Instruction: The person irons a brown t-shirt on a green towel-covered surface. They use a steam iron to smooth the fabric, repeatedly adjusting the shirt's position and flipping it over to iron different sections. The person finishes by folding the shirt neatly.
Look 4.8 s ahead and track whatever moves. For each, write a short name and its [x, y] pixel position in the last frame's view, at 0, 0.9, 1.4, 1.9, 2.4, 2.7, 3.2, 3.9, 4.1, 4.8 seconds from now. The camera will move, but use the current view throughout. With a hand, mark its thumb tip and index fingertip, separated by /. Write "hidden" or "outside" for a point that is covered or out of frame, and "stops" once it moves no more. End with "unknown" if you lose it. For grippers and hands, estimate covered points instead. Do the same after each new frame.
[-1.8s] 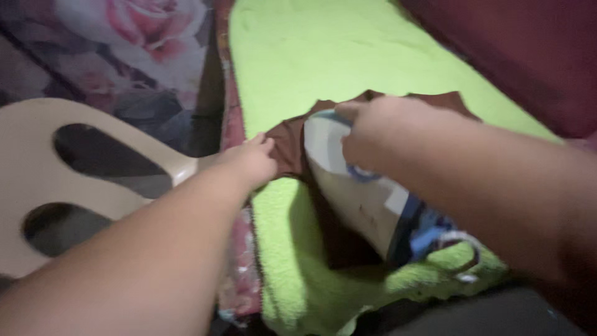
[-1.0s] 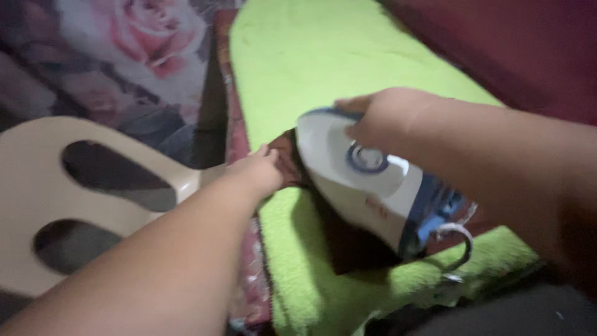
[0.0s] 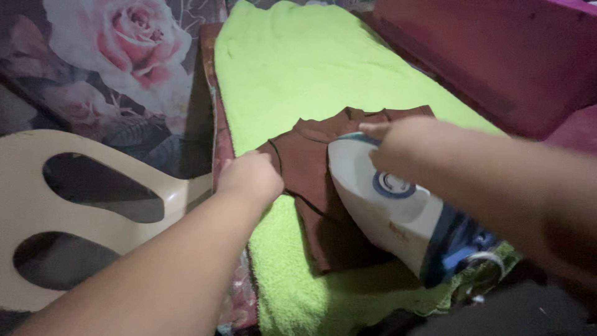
white and blue steam iron: [403, 201] [397, 195] [397, 166] [436, 177] [434, 174] [447, 175] [452, 162] [414, 153] [425, 162] [360, 142]
brown t-shirt: [326, 191] [327, 189] [338, 199] [355, 199] [358, 195] [363, 193] [363, 195] [352, 206] [351, 200] [348, 210]
left hand: [268, 178]/[267, 168] [289, 185]/[284, 183] [330, 173]/[331, 152] [337, 135]/[338, 133] [348, 134]/[348, 132] [348, 134]/[348, 133] [345, 132]/[345, 133] [334, 140]/[334, 141] [318, 143]/[325, 142] [295, 152]/[297, 152]
right hand: [377, 154]/[366, 127] [373, 155]/[364, 123] [378, 125]/[368, 100] [422, 134]/[403, 113] [425, 139]/[411, 116] [434, 142]/[425, 118] [444, 116]/[440, 97] [406, 114]/[399, 92] [406, 125]/[398, 100] [344, 107]/[339, 87]

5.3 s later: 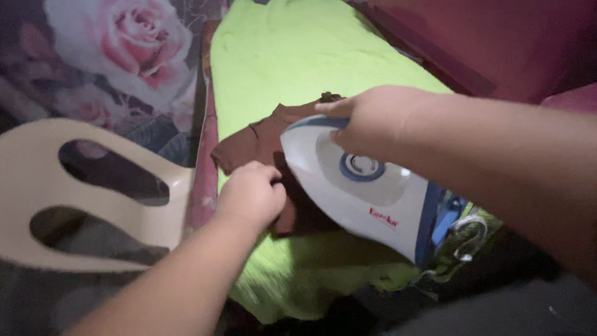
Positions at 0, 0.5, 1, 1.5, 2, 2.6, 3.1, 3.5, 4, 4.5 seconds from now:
white and blue steam iron: [371, 187] [350, 191] [363, 188] [330, 187] [377, 206] [366, 154] [304, 183] [297, 149] [383, 174] [370, 137]
brown t-shirt: [294, 191] [295, 213] [290, 201] [284, 207] [295, 166] [346, 206] [284, 237] [328, 203] [318, 183] [328, 181]
left hand: [278, 187]/[277, 180] [285, 235]/[287, 225] [277, 219]/[276, 221] [279, 229]/[271, 229] [295, 229]/[289, 230] [317, 203]/[308, 203] [212, 216]/[215, 206] [248, 200]/[249, 192] [292, 171]/[283, 158] [298, 151]/[302, 138]
right hand: [347, 146]/[322, 118] [328, 163]/[297, 141] [326, 155]/[307, 132] [308, 151]/[286, 124] [352, 174]/[320, 142] [347, 123]/[314, 103] [274, 156]/[241, 137] [272, 124]/[247, 103] [359, 128]/[337, 116] [357, 100]/[337, 80]

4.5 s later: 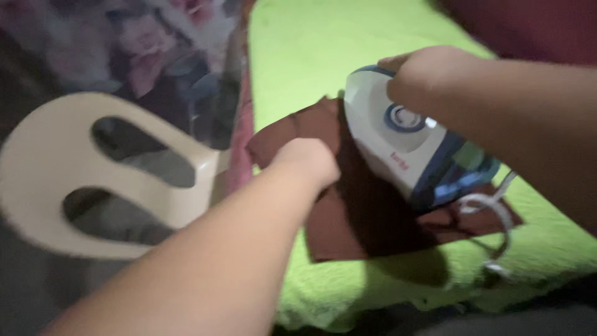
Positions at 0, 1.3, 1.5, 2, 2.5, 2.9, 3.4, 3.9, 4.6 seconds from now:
white and blue steam iron: [415, 138] [484, 185] [467, 160] [499, 216] [510, 185] [503, 194] [491, 161] [432, 156] [494, 167]
brown t-shirt: [359, 182] [358, 172] [362, 176] [380, 180] [383, 187] [371, 183] [380, 185] [361, 187] [373, 182]
left hand: [330, 147]/[335, 131] [315, 161]/[311, 158] [321, 162]/[319, 160] [371, 129]/[374, 124] [374, 134]/[373, 136] [375, 128]/[365, 134] [381, 127]/[384, 125] [357, 124]/[360, 126] [360, 117]/[360, 119]
right hand: [405, 95]/[384, 68] [468, 126]/[435, 91] [458, 109]/[433, 76] [495, 137]/[478, 92] [515, 126]/[493, 79] [534, 160]/[499, 107] [490, 117]/[482, 73] [425, 117]/[423, 83] [462, 120]/[461, 90]

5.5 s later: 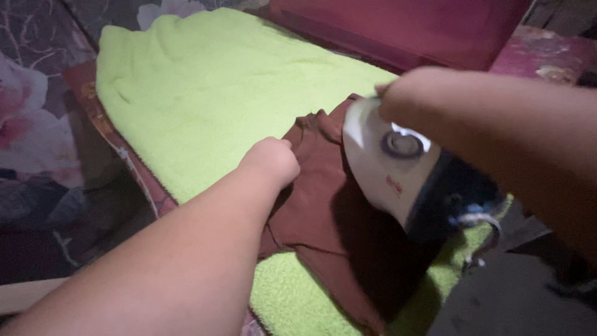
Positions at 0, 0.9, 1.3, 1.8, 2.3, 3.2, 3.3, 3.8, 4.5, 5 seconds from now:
white and blue steam iron: [414, 168] [394, 151] [379, 157] [357, 166] [374, 204] [369, 232] [349, 228] [355, 214] [330, 216] [339, 239]
brown t-shirt: [336, 215] [350, 225] [349, 215] [338, 233] [306, 227] [292, 227] [286, 223] [315, 250] [331, 255] [333, 290]
left hand: [286, 161]/[286, 157] [303, 164]/[306, 152] [296, 165]/[301, 143] [277, 183]/[253, 154] [256, 179]/[247, 162] [232, 192]/[229, 182] [233, 196]/[223, 181] [254, 219]/[232, 198] [237, 252]/[224, 234] [244, 269]/[221, 262]
right hand: [390, 115]/[371, 89] [371, 112]/[355, 89] unknown

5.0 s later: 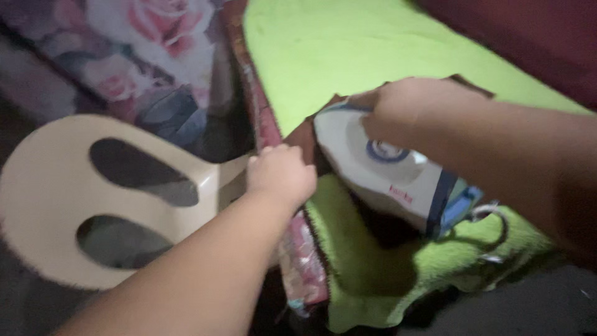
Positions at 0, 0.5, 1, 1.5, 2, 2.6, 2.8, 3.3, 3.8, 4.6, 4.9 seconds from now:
white and blue steam iron: [396, 168] [422, 187] [353, 163] [402, 145] [448, 137] [475, 102] [470, 107] [507, 123] [523, 136] [538, 119] [509, 101]
brown t-shirt: [373, 217] [385, 230] [385, 212] [382, 205] [383, 188] [411, 173] [408, 178] [407, 161] [414, 160] [413, 180] [422, 188]
left hand: [310, 167]/[294, 159] [299, 171]/[295, 165] [285, 176]/[292, 166] [329, 149]/[329, 147] [357, 128]/[359, 107] [385, 120]/[394, 72] [390, 107]/[393, 72] [417, 101]/[428, 78] [457, 94]/[475, 70] [441, 117]/[441, 118] [426, 118]/[426, 116]
right hand: [374, 126]/[353, 101] [374, 133]/[348, 110] [339, 118]/[320, 92] [389, 112]/[371, 90] [433, 95]/[408, 71] [452, 101]/[432, 87] [448, 99]/[429, 84] [501, 97]/[480, 74] [569, 97]/[549, 63] [542, 90]/[528, 62] [522, 58]/[514, 34]

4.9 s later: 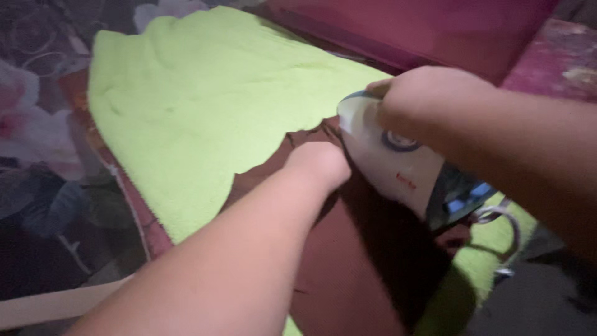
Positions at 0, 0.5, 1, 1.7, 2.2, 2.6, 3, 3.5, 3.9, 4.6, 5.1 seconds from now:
white and blue steam iron: [410, 159] [500, 106] [533, 108] [541, 108] outside stops
brown t-shirt: [359, 238] [349, 219] [337, 193] [337, 218] [344, 187] [360, 63] outside [434, 21] [391, 49] [384, 25] [412, 177]
left hand: [336, 165]/[335, 158] [339, 161]/[336, 154] [415, 148]/[372, 134] [331, 132]/[340, 129] [334, 57]/[351, 36] outside outside outside outside outside [241, 5]/[271, 0]
right hand: [401, 97]/[385, 69] [468, 66]/[455, 43] [450, 79]/[435, 52] [455, 87]/[428, 61] [376, 77]/[343, 62] outside outside outside outside outside outside

